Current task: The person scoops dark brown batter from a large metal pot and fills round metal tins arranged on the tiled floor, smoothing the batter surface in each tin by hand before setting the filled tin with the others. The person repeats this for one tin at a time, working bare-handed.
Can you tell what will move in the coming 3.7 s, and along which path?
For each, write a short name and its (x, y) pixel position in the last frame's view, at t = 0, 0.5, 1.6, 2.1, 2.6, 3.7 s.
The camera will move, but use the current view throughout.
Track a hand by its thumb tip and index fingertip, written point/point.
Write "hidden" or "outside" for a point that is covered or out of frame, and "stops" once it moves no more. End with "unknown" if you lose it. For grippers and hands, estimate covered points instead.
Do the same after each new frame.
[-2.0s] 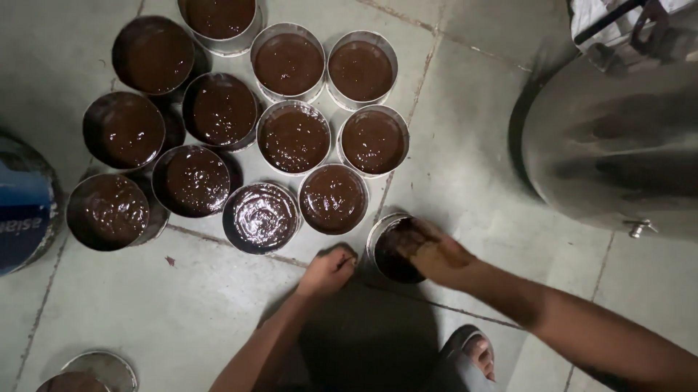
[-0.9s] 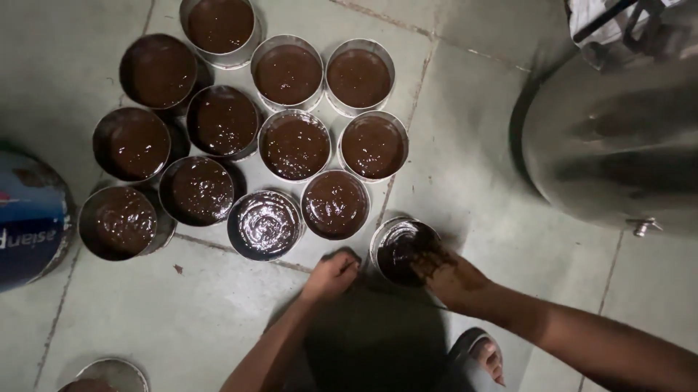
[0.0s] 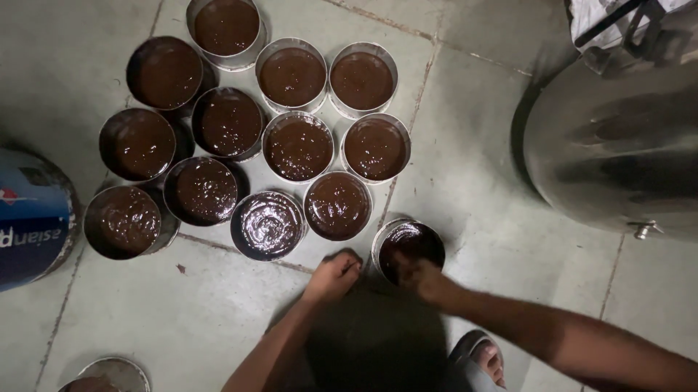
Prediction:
right hand: (405, 278)/(397, 269) (421, 234)/(420, 236) (423, 275)/(408, 254) (473, 247)/(434, 245) (429, 224)/(421, 222) (419, 225)/(405, 226)

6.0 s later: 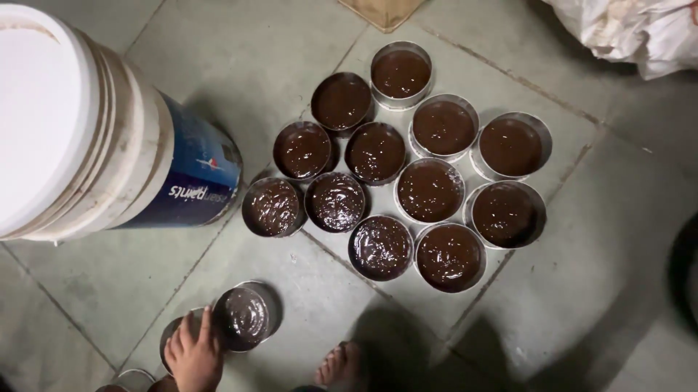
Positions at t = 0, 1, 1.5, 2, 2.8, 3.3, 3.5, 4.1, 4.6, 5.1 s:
round metal tin of brown batter: (274, 207) (280, 234) (408, 312) (494, 317) (514, 333) (513, 342) (519, 347) (516, 349) (520, 342) (542, 354)
round metal tin of brown batter: (190, 341) (135, 340) (135, 340) hidden hidden hidden hidden hidden hidden hidden
left hand: (219, 333)/(209, 307) (259, 259)/(242, 236) (374, 319)/(376, 285) (466, 307)/(459, 293) (498, 313)/(480, 308) (471, 365)/(467, 370) (486, 337)/(472, 339) (480, 381)/(473, 378) (482, 337)/(469, 333) (506, 329)/(483, 325)

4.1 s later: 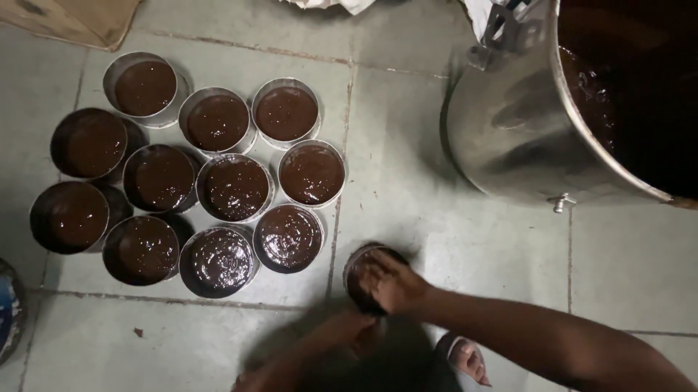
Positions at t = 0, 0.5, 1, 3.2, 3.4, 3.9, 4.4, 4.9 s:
left hand: (368, 322)/(366, 323) (348, 286)/(341, 289) (354, 268)/(341, 276) (318, 288)/(320, 281) (311, 283)/(313, 281) (311, 279)/(312, 277) (313, 283)/(315, 281) (320, 286)/(320, 284)
right hand: (382, 254)/(373, 258) (394, 240)/(383, 241) (392, 257)/(372, 260) (384, 309)/(377, 297) (374, 285)/(365, 274) (391, 250)/(372, 251) (404, 243)/(387, 245) (405, 254)/(390, 256)

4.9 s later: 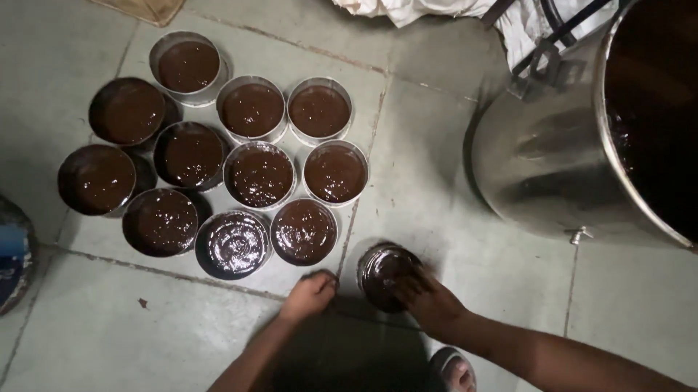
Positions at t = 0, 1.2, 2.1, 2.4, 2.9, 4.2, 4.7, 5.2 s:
round metal tin of brown batter: (389, 277) (389, 277) (389, 277) (389, 277) (389, 277) (389, 277) (389, 277) (412, 268)
right hand: (422, 266)/(406, 266) (397, 272)/(392, 264) (380, 262)/(378, 259) (394, 260)/(378, 261) (400, 250)/(388, 252) (440, 260)/(446, 260) outside outside

